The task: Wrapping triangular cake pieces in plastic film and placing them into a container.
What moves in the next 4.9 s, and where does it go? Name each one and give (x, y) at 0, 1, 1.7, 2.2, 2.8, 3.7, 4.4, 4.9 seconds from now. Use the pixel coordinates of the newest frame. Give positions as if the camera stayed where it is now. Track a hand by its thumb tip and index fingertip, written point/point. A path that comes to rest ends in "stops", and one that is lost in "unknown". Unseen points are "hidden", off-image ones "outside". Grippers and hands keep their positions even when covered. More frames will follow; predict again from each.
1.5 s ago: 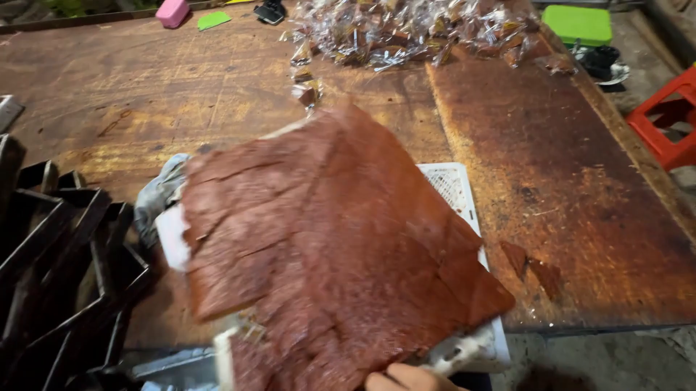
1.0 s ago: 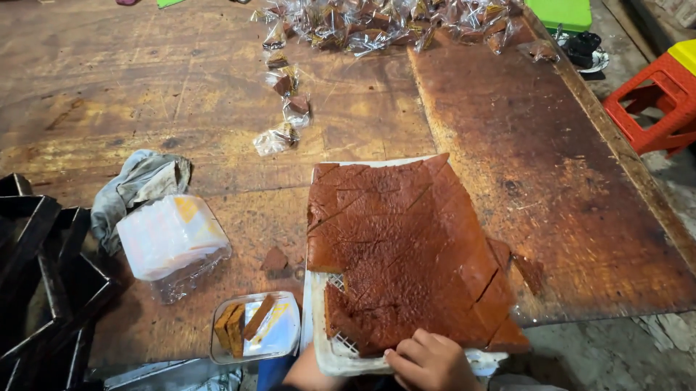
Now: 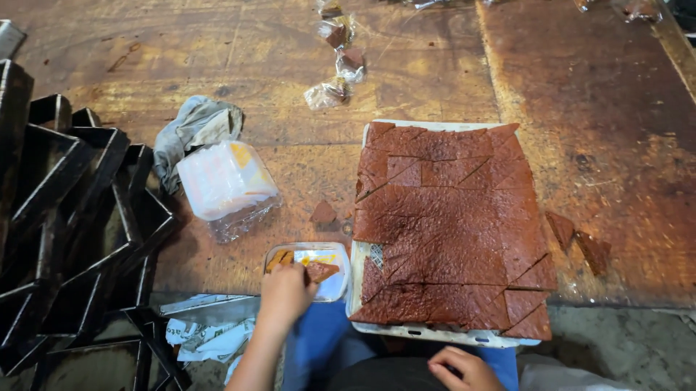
triangular cake piece: (320, 270) (409, 251) (423, 247) (441, 270) (365, 271) hidden hidden hidden
triangular cake piece: hidden hidden hidden hidden hidden (406, 223) (408, 206) hidden
left hand: (313, 284)/(299, 280) (280, 330)/(252, 325) (325, 336)/(329, 351) (320, 289)/(330, 279) (366, 317)/(388, 295) (322, 271)/(329, 264) (348, 270)/(342, 256) (338, 281)/(337, 277)
right hand: (432, 366)/(431, 367) outside (404, 252)/(407, 237) (444, 263)/(444, 252) (380, 278)/(374, 253) (422, 245)/(426, 226) (431, 237)/(411, 224) (406, 265)/(405, 248)

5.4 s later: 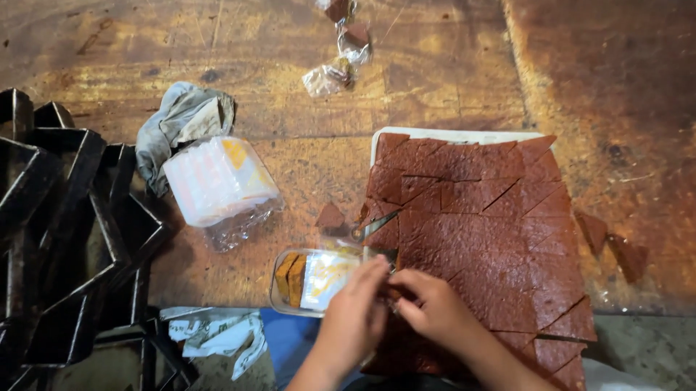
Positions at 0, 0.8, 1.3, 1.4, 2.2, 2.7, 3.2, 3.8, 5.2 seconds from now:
triangular cake piece: (377, 212) (379, 211) (357, 212) (356, 216) (694, 275) (674, 321) (549, 289) (404, 305) hidden
triangular cake piece: (383, 235) (383, 235) (383, 235) (383, 235) (383, 235) (383, 235) (383, 235) (383, 235) (381, 278)
left hand: (372, 303)/(386, 263) (353, 304)/(344, 307) (344, 303)/(344, 310) (343, 302)/(343, 313) (315, 294)/(326, 304) (315, 291)/(328, 288) (328, 309)/(331, 305) (382, 320)/(398, 281) (375, 322)/(389, 277)
right hand: (400, 302)/(389, 284) (379, 245)/(374, 221) (382, 202)/(372, 192) (380, 211)/(346, 203) outside (695, 341)/(668, 299) (566, 314)/(535, 271) (434, 330)/(409, 307) (394, 299)/(388, 286)

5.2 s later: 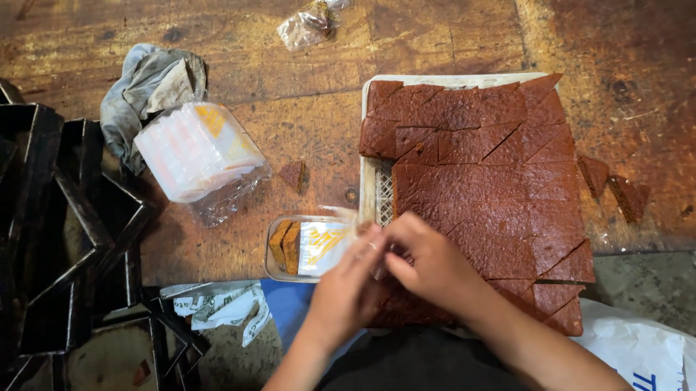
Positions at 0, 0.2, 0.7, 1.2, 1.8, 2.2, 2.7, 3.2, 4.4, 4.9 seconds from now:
triangular cake piece: (375, 239) (407, 245) hidden hidden hidden hidden hidden hidden hidden hidden
triangular cake piece: hidden hidden (390, 268) (412, 266) hidden hidden hidden hidden hidden hidden
triangular cake piece: hidden hidden (384, 317) (384, 317) (406, 300) (394, 240) hidden hidden hidden hidden
triangular cake piece: hidden hidden hidden hidden hidden hidden hidden hidden (448, 273) (423, 257)
left hand: (372, 283)/(383, 236) (372, 279)/(382, 258) (342, 271)/(345, 267) (372, 281)/(377, 266) (345, 259)/(346, 247) (404, 272)/(426, 247) (354, 263)/(343, 272) (330, 260)/(338, 254) (342, 279)/(353, 264) (353, 266)/(371, 241)
right hand: (389, 259)/(383, 246) (424, 240)/(390, 211) (395, 280)/(386, 258) (428, 262)/(388, 237) (407, 311)/(392, 269) (427, 261)/(424, 241) (399, 299)/(406, 283) (392, 293)/(400, 270) (469, 226)/(518, 151) (430, 266)/(418, 244)

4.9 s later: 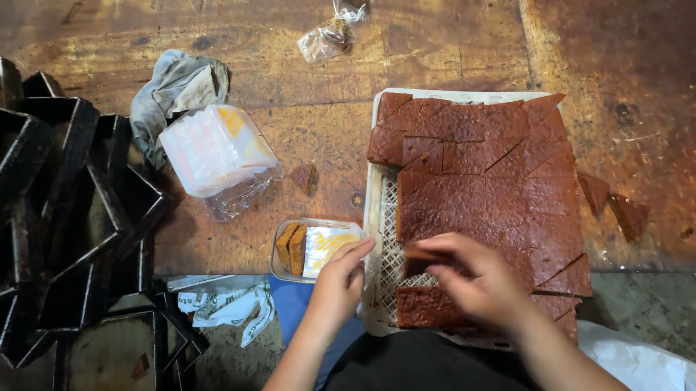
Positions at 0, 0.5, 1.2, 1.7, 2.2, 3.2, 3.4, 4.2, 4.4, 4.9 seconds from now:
triangular cake piece: (424, 258) (466, 72) hidden hidden hidden hidden hidden hidden hidden hidden
triangular cake piece: hidden hidden (429, 234) (429, 234) (377, 255) hidden hidden hidden hidden hidden
triangular cake piece: hidden hidden hidden hidden (415, 192) (412, 247) (389, 263) hidden hidden hidden
triangular cake piece: hidden hidden hidden hidden hidden (427, 220) (427, 220) (431, 209) (396, 231) (408, 234)
left hand: (357, 267)/(376, 244) (365, 269)/(355, 251) (377, 271)/(388, 231) (360, 273)/(350, 280) (359, 268)/(374, 236) (358, 271)/(367, 251) (373, 269)/(389, 231) (343, 272)/(351, 262) (343, 275)/(368, 255) (369, 274)/(387, 252)
right hand: (431, 269)/(420, 248) (433, 229)/(410, 183) (404, 285)/(389, 257) (410, 206)/(442, 233) (394, 274)/(373, 255) (428, 265)/(415, 245) (407, 280)/(387, 258) (421, 226)/(433, 210) (402, 248)/(393, 220) (433, 241)/(391, 218)

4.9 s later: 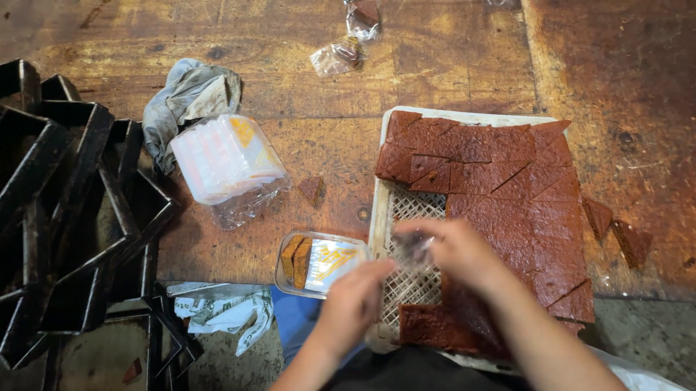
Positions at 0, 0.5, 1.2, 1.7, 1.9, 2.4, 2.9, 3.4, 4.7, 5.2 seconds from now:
triangular cake piece: (393, 163) (413, 154) (386, 254) hidden hidden hidden hidden hidden hidden hidden
triangular cake piece: hidden hidden (473, 268) (453, 263) (457, 258) (435, 271) hidden hidden hidden hidden
triangular cake piece: hidden hidden hidden (420, 323) (420, 323) (420, 323) (433, 282) (406, 274) hidden hidden
triangular cake piece: hidden hidden hidden hidden hidden hidden hidden (483, 273) (431, 229) hidden
triangular cake piece: hidden hidden hidden (431, 171) (431, 171) (431, 171) (431, 171) (431, 171) (431, 171) (446, 170)
left hand: (373, 288)/(392, 267) (350, 290)/(359, 283) (396, 288)/(419, 255) (370, 283)/(357, 279) (349, 276)/(356, 271) (382, 298)/(399, 280) (348, 264)/(354, 269) (389, 283)/(400, 241) (371, 275)/(386, 257) (344, 283)/(351, 279)
right hand: (438, 257)/(397, 232) (422, 167)/(428, 150) (417, 280)/(415, 255) (450, 287)/(435, 237) (452, 270)/(448, 256) (451, 265)/(419, 246) (431, 308)/(421, 282) (422, 293)/(405, 266) (445, 237)/(414, 216) (449, 181)/(460, 178)

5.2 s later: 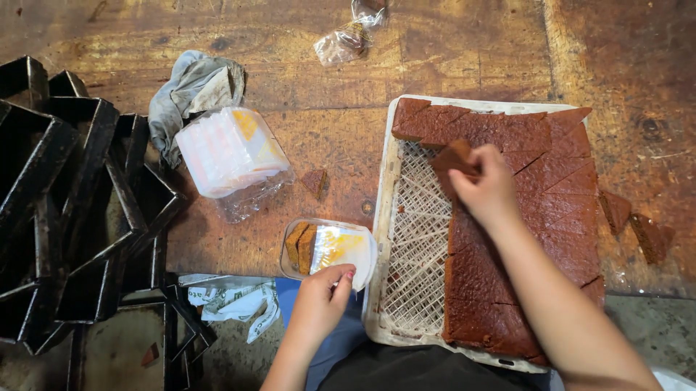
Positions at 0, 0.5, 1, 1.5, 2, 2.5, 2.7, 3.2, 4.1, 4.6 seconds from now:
triangular cake piece: (454, 162) (402, 256) hidden hidden hidden hidden hidden hidden hidden hidden
triangular cake piece: hidden (470, 237) (470, 237) (376, 259) (431, 76) hidden hidden hidden hidden hidden
triangular cake piece: hidden hidden hidden hidden hidden (484, 188) (390, 255) hidden hidden hidden
triangular cake piece: hidden hidden hidden hidden hidden hidden (486, 168) (466, 158) (396, 268) hidden
left hand: (348, 277)/(354, 273) (389, 276)/(402, 232) (355, 284)/(362, 278) (363, 278)/(377, 239) (367, 267)/(363, 251) (358, 283)/(370, 274) (379, 271)/(398, 234) (350, 291)/(362, 276) (387, 277)/(396, 237) (361, 276)/(354, 285)
right hand: (456, 173)/(467, 170) (438, 294)/(409, 259) (491, 200)/(517, 140) (405, 281)/(369, 253) (483, 185)/(457, 136) (504, 205)/(502, 187) (419, 280)/(393, 252) (442, 180)/(440, 156) (411, 293)/(393, 271) (500, 236)/(535, 179)

